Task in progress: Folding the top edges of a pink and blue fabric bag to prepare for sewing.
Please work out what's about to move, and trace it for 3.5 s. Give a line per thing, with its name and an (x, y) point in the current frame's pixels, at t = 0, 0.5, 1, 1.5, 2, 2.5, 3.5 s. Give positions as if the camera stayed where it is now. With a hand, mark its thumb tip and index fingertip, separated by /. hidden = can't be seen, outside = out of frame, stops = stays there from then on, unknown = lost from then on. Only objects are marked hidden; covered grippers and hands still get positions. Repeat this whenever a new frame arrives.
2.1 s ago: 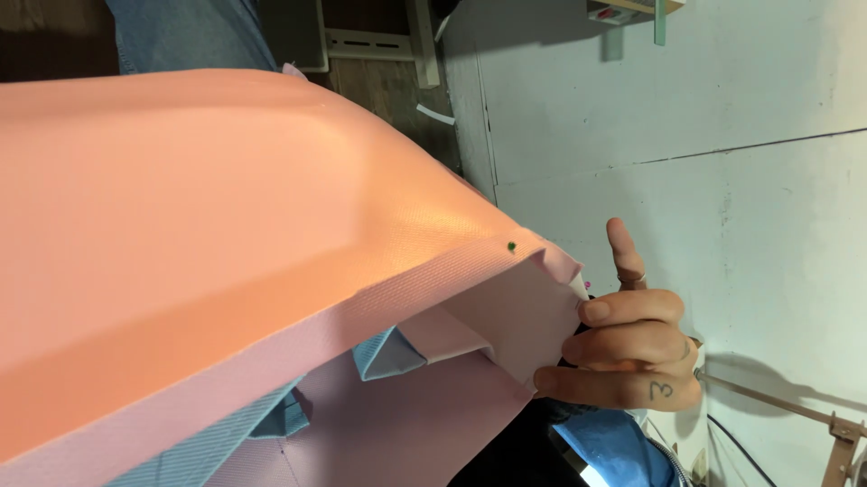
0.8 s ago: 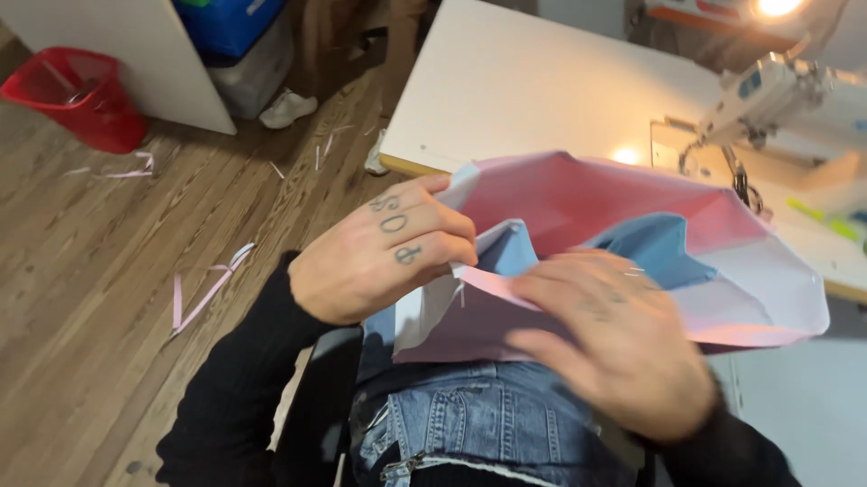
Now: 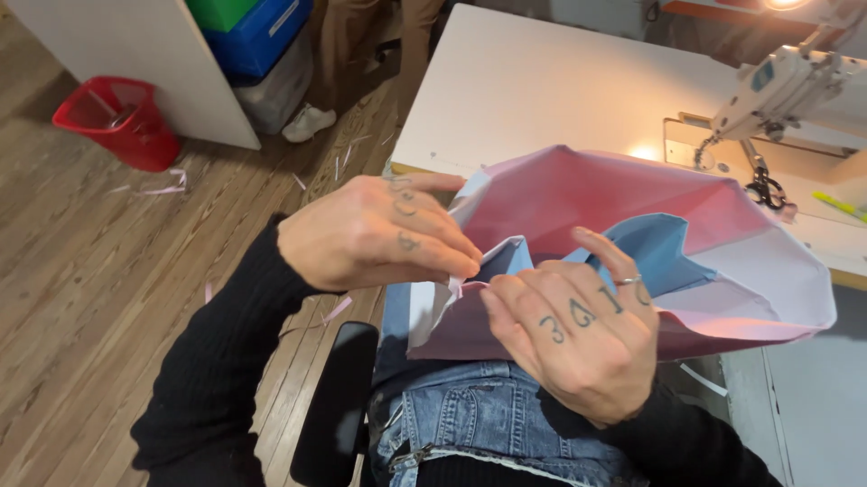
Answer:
pink and blue fabric bag: (610, 246) (633, 250) (637, 258) (645, 259) (637, 248) (629, 248) (612, 265)
left hand: (441, 294)/(472, 276) (463, 298)/(470, 274) (459, 296)/(470, 276) (464, 281)/(474, 267) (467, 291)/(471, 259) (462, 289)/(471, 261) (491, 237)/(489, 224)
right hand: (494, 288)/(500, 280) (484, 295)/(493, 278) (493, 291)/(497, 287) (501, 301)/(497, 271) (493, 287)/(493, 267) (486, 299)/(483, 278) (641, 268)/(657, 253)

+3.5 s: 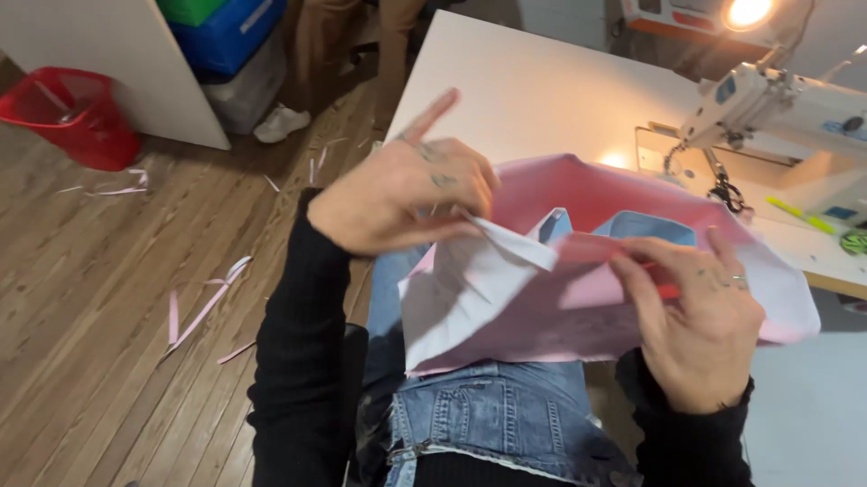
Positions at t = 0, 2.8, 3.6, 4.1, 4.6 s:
pink and blue fabric bag: (589, 264) (520, 218) (496, 244) (532, 227) (534, 230)
left hand: (475, 236)/(474, 224) (392, 248)/(409, 146) (431, 240)/(445, 238) (454, 245)/(466, 231) (460, 237)/(461, 224)
right hand: (615, 268)/(629, 253) (526, 225)/(539, 135) (491, 286)/(489, 265) (479, 250)/(489, 237) (484, 244)/(489, 240)

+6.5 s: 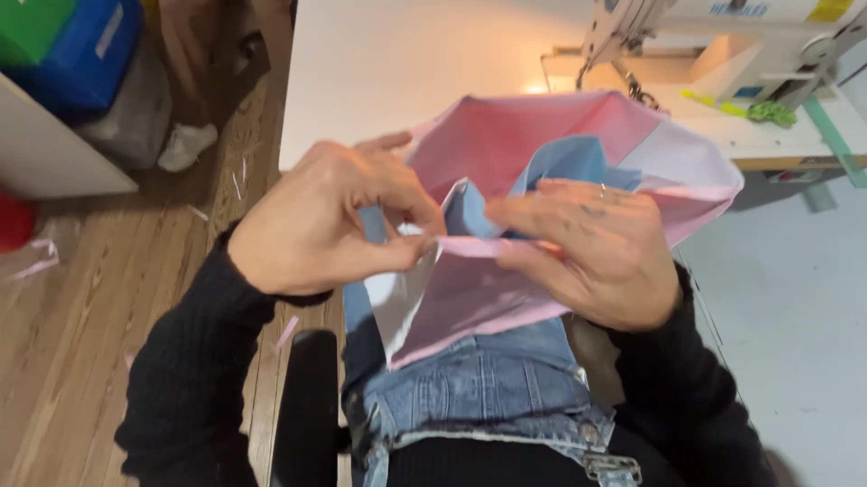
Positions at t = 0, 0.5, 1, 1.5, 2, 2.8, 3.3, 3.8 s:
pink and blue fabric bag: (528, 196) (520, 214) (593, 246) (608, 262) (573, 248) (590, 255) (588, 242) (598, 234)
left hand: (424, 239)/(433, 231) (452, 190)/(472, 185) (561, 190)/(556, 177) (513, 173)/(531, 165) (491, 172)/(503, 157) (495, 175)/(488, 172) (514, 223)/(530, 207) (560, 250)/(577, 229)
right hand: (489, 252)/(496, 207) (502, 245)/(514, 236) (652, 308)/(657, 311) (637, 296)/(653, 296) (599, 276)/(621, 277) (607, 256)/(616, 254) (583, 261)/(606, 261) (580, 252)/(602, 252)

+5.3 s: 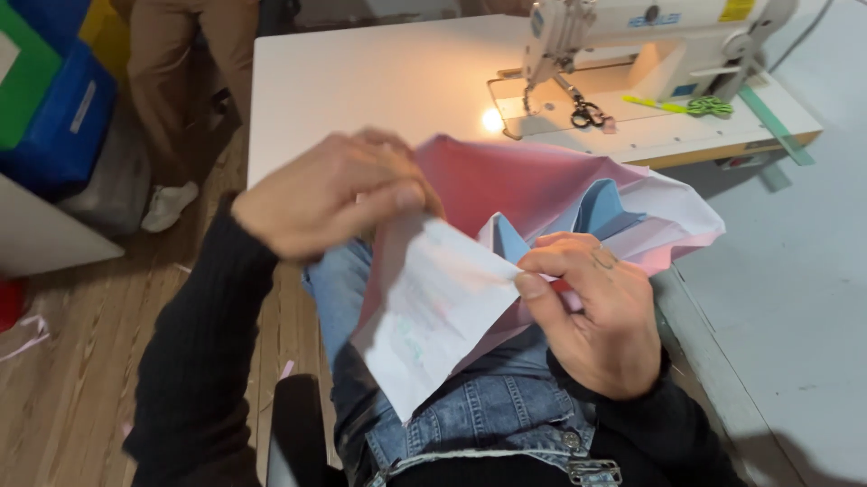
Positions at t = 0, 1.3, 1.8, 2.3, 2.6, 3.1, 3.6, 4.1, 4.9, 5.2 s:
pink and blue fabric bag: (508, 250) (509, 242) (509, 243) (514, 250) (516, 247) (518, 246) (511, 250) (506, 252) (465, 247) (471, 243)
left hand: (421, 202)/(435, 218) (482, 273)/(481, 262) (486, 276)/(466, 264) (489, 276)/(475, 264) (490, 274)/(482, 264) (484, 285)/(480, 271) (493, 285)/(482, 274) (417, 212)/(425, 204) (442, 277)/(446, 255) (441, 267)/(439, 250)
right hand: (520, 275)/(532, 266) (505, 270)/(512, 256) (526, 268)/(520, 261) (514, 276)/(513, 266) (509, 283)/(509, 271) (531, 283)/(521, 274) (523, 288)/(520, 274) (527, 280)/(537, 268) (457, 266)/(463, 252) (452, 267)/(464, 250)

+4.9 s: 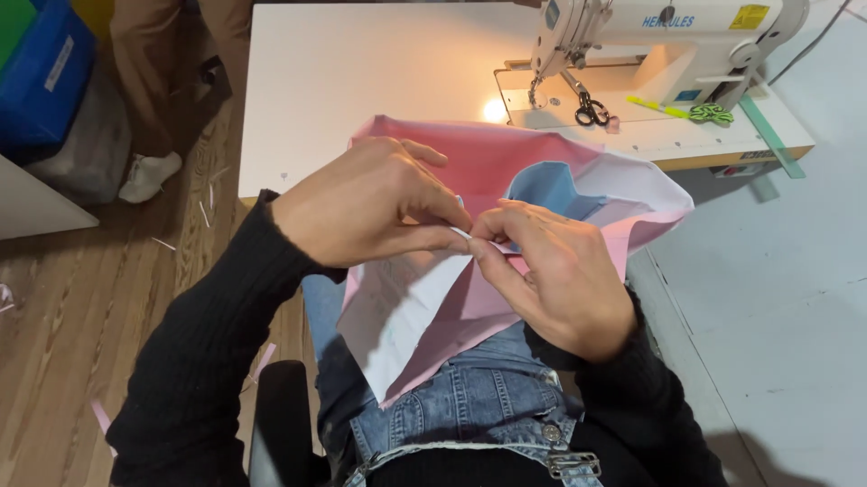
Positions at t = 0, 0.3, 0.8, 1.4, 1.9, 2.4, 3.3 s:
pink and blue fabric bag: (488, 230) (493, 227) (486, 216) (484, 221) (471, 229) (449, 232) (430, 237)
left hand: (461, 258)/(466, 237) (461, 248)/(458, 230) (443, 243)/(444, 229) (446, 256)/(439, 237) (383, 242)/(374, 238) (362, 218)/(352, 210) (360, 231)/(352, 217)
right hand: (477, 249)/(486, 234) (472, 249)/(486, 233) (469, 250)/(470, 228) (462, 253)/(468, 243) (527, 255)/(511, 231) (407, 219)/(396, 203) (382, 227)/(387, 214)

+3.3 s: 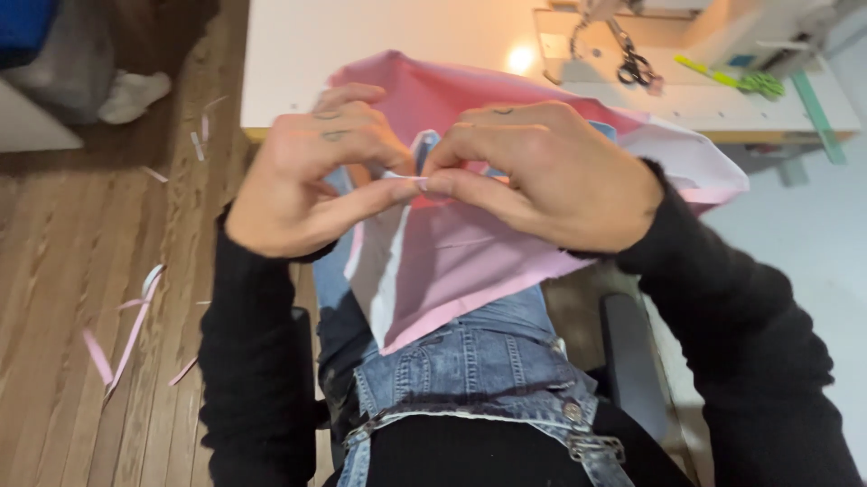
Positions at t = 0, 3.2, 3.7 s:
pink and blue fabric bag: (494, 210) (521, 188) (541, 201)
left hand: (411, 194)/(403, 177) (404, 219)/(393, 210) (421, 232)/(412, 218)

